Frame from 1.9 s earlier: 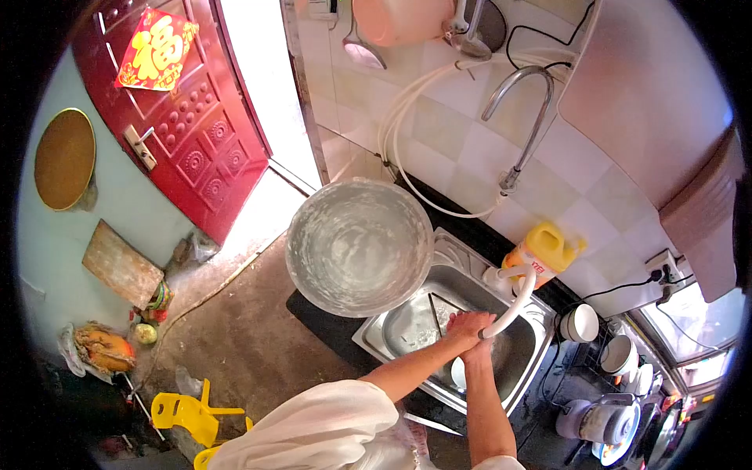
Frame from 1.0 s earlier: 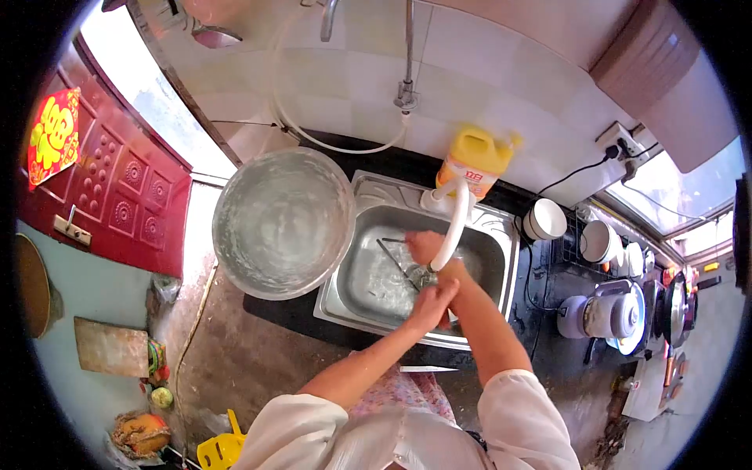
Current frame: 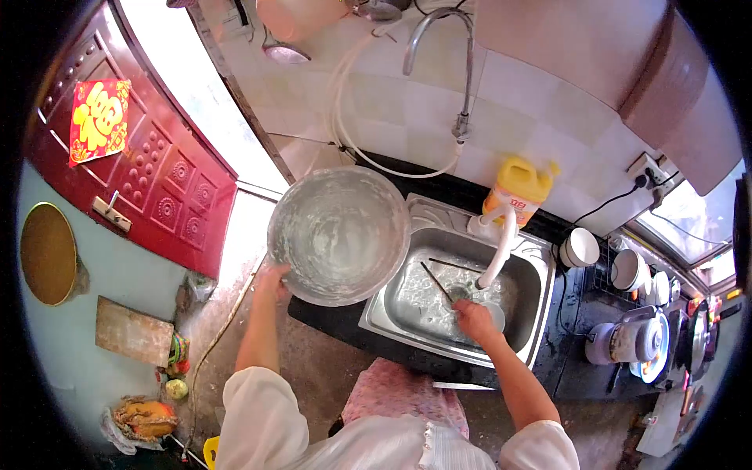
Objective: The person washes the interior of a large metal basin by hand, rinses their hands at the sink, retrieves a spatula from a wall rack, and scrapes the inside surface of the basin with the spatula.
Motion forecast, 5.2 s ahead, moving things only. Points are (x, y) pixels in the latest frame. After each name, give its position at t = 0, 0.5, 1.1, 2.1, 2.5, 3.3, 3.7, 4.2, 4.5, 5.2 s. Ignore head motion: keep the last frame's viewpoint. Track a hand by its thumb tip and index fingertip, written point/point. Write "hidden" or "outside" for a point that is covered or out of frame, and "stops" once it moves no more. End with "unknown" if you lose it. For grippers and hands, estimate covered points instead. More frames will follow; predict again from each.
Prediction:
large metal basin: (338, 235) (364, 292) (461, 363) (497, 376) (503, 376) (497, 373) (503, 367) (499, 364) (496, 363) (502, 358)
left hand: (285, 265)/(286, 265) (295, 308)/(298, 297) (408, 379)/(416, 364) (454, 381)/(455, 372) (462, 376)/(464, 365) (458, 375)/(462, 362) (457, 370)/(461, 357) (453, 368)/(456, 354) (451, 367)/(454, 355) (457, 363)/(462, 347)
right hand: (460, 311)/(457, 308) (433, 311)/(443, 303) (524, 393)/(524, 403) (485, 350)/(502, 332) (503, 335)/(525, 315) (522, 367)/(544, 360) (484, 344)/(497, 325) (467, 373)/(471, 351) (493, 352)/(509, 341) (466, 422)/(474, 416)

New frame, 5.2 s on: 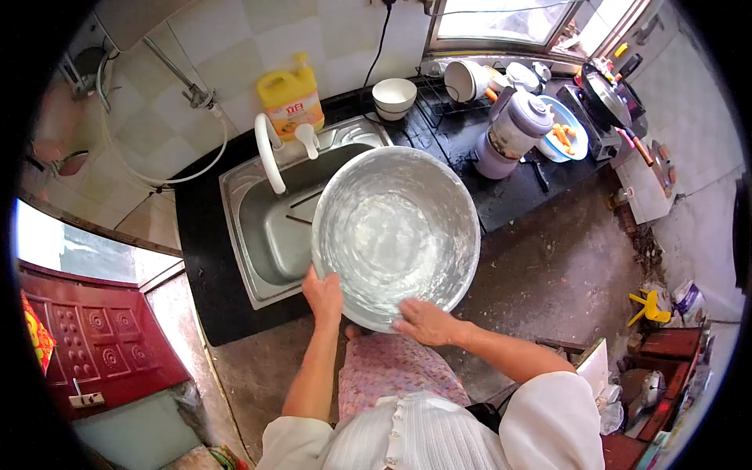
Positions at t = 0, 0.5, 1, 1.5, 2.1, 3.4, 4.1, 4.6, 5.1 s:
large metal basin: (396, 239) (394, 242) (389, 241) (385, 254) (379, 257) (365, 246) (369, 252) (371, 255) (346, 249)
left hand: (330, 274)/(324, 257) (328, 277)/(325, 262) (324, 278)/(319, 264) (318, 285)/(314, 271) (315, 293)/(311, 280) (308, 286)/(305, 276) (309, 293)/(307, 280) (310, 295)/(308, 284) (291, 294)/(287, 282)
right hand: (403, 320)/(412, 308) (381, 325)/(381, 313) (347, 310)/(344, 296) (389, 319)/(390, 302) (386, 270)/(382, 246) (293, 289)/(283, 263) (318, 205)/(327, 176) (372, 235)/(387, 210) (392, 285)/(396, 266)

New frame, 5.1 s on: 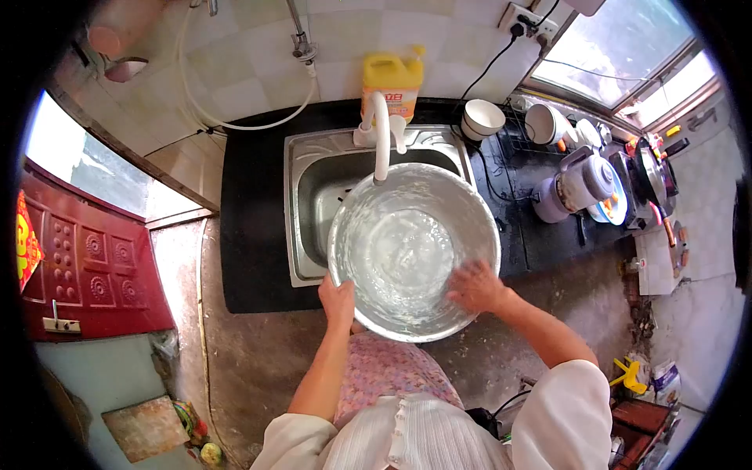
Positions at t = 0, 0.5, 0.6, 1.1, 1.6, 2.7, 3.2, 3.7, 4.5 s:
large metal basin: (414, 251) (416, 258) (416, 257) (415, 258) (321, 263) (236, 189) stops
left hand: (345, 282)/(343, 268) (346, 284)/(344, 268) (346, 282)/(344, 267) (347, 285)/(344, 272) (262, 302)/(257, 285) (325, 208)/(341, 226) (379, 182)/(373, 178) (365, 170)/(389, 173) (385, 174)/(389, 179)
right hand: (448, 297)/(451, 279) (472, 288)/(479, 261) (476, 287)/(483, 258) (365, 310)/(363, 291) (379, 286)/(378, 282) (403, 147)/(397, 144) (373, 179)/(365, 180) (367, 158)/(362, 161) (380, 175)/(371, 173)

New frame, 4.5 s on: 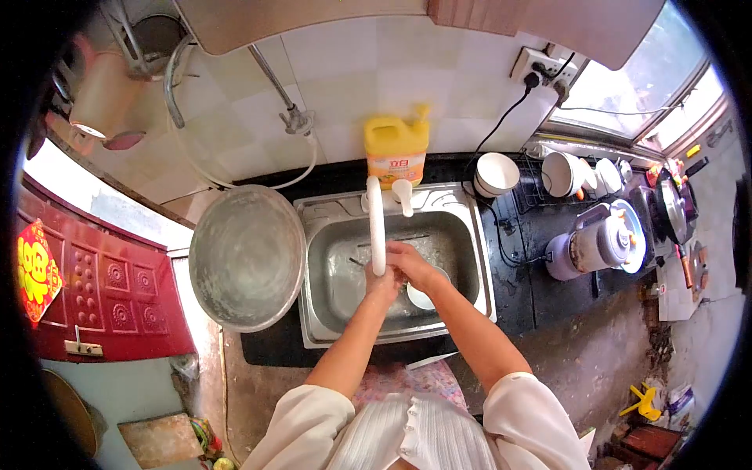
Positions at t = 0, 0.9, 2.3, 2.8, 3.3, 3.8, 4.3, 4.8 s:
left hand: (390, 250)/(394, 255) (357, 253)/(377, 257) (386, 223)/(389, 239) (380, 262)/(377, 258) (388, 271)/(383, 249) (379, 264)/(387, 259) (377, 255)/(381, 261) (371, 268)/(401, 277)
right hand: (382, 258)/(374, 253) (366, 252)/(362, 253) (375, 275)/(354, 283) (361, 258)/(356, 258) (383, 250)/(376, 258) (377, 261)/(375, 268) (365, 269)/(369, 270) (381, 234)/(377, 235)

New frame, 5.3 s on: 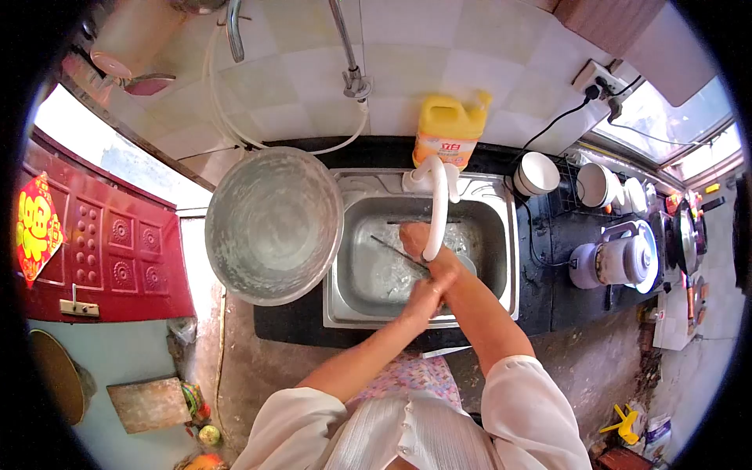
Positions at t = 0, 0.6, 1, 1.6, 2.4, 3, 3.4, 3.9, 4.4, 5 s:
large metal basin: (274, 226) (274, 226) (274, 226) (273, 226) (374, 297) (504, 324) (504, 328) (497, 348) (500, 344) (506, 333)
left hand: (450, 269)/(447, 292) (432, 244)/(426, 248) (430, 263)/(432, 250) (242, 252)/(217, 244) (308, 339)/(311, 322) (450, 348)/(447, 334) (427, 337)/(428, 335) (336, 352)/(347, 349) (432, 335)/(435, 330) (442, 352)/(443, 359)
right hand: (400, 239)/(400, 237) (428, 238)/(413, 246) (431, 240)/(433, 229) (443, 252)/(443, 226) (442, 324)/(442, 318) (548, 351)/(543, 347) (544, 352)/(557, 347) (462, 360)/(476, 344) (440, 376)/(450, 358) (449, 367)/(452, 350)

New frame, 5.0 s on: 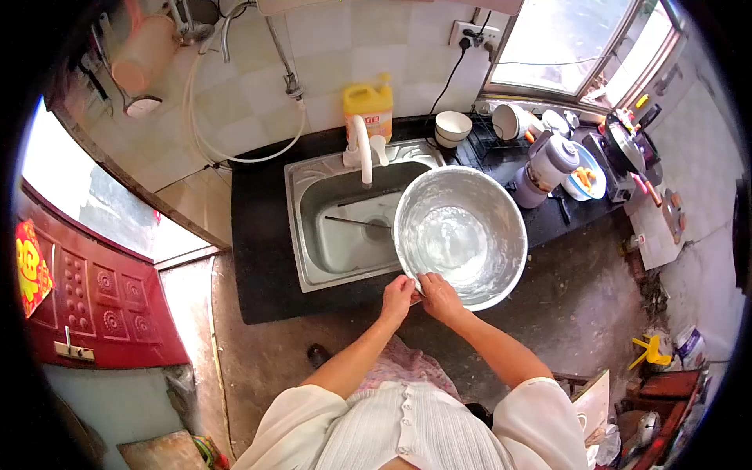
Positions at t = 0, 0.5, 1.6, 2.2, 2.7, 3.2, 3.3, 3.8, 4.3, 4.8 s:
large metal basin: (459, 237) (457, 233) (390, 234) stops
left hand: (412, 278)/(416, 286) (369, 269)/(376, 269) (295, 235)/(302, 236) (234, 248)/(239, 256) (186, 239)/(192, 240) (141, 245)/(143, 247) (139, 248)/(140, 253) (142, 249)/(148, 255) (156, 255)/(161, 260) (129, 227)/(135, 230)
right hand: (425, 295)/(421, 275) (410, 296)/(419, 270) (322, 225)/(317, 211) (262, 238)/(259, 234) (190, 227)/(189, 227) (90, 179)/(93, 176) (81, 160)/(84, 158) (128, 177)/(133, 169) (85, 131)/(90, 126) unknown

